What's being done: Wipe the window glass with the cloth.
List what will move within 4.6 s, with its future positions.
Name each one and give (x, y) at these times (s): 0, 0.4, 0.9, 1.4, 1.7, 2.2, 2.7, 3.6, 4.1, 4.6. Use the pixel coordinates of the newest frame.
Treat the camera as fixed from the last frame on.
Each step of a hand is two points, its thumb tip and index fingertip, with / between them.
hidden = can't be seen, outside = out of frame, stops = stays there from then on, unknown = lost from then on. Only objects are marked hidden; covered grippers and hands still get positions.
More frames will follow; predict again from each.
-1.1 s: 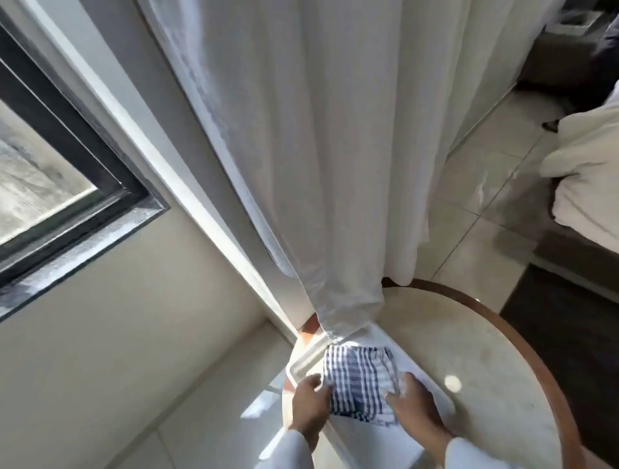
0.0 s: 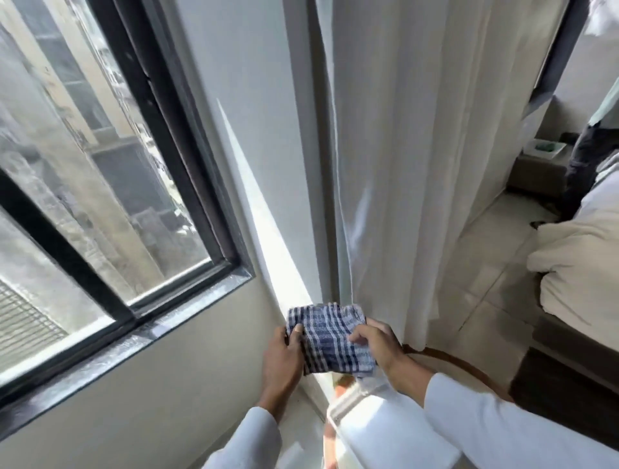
blue and white checked cloth: (329, 338) (153, 230) outside outside outside outside outside outside outside outside
left hand: (297, 325)/(302, 336) (89, 208)/(114, 218) outside outside outside outside outside outside outside outside
right hand: (351, 342)/(351, 341) (189, 218)/(181, 222) outside outside outside outside outside outside outside outside

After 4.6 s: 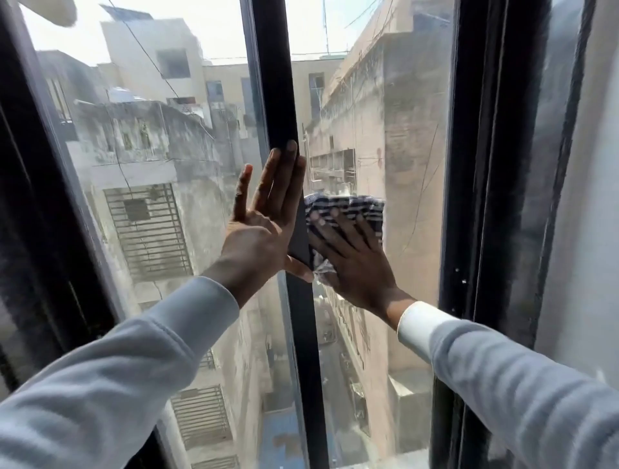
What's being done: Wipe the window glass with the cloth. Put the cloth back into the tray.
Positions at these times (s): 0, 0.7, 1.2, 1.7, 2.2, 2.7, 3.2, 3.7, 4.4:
blue and white checked cloth: (343, 224) (388, 277) (354, 245) (350, 218) (384, 243) (362, 231) (221, 305) hidden outside
left hand: (320, 278)/(292, 160) (313, 292)/(295, 163) (316, 290)/(295, 162) (315, 289)/(294, 161) (323, 289)/(296, 162) (334, 178)/(337, 205) outside/(91, 238) unknown
right hand: (315, 269)/(307, 227) (360, 286)/(388, 254) (321, 272)/(328, 234) (325, 253)/(319, 210) (390, 258)/(389, 235) (405, 181)/(344, 189) (320, 298)/(302, 321) unknown

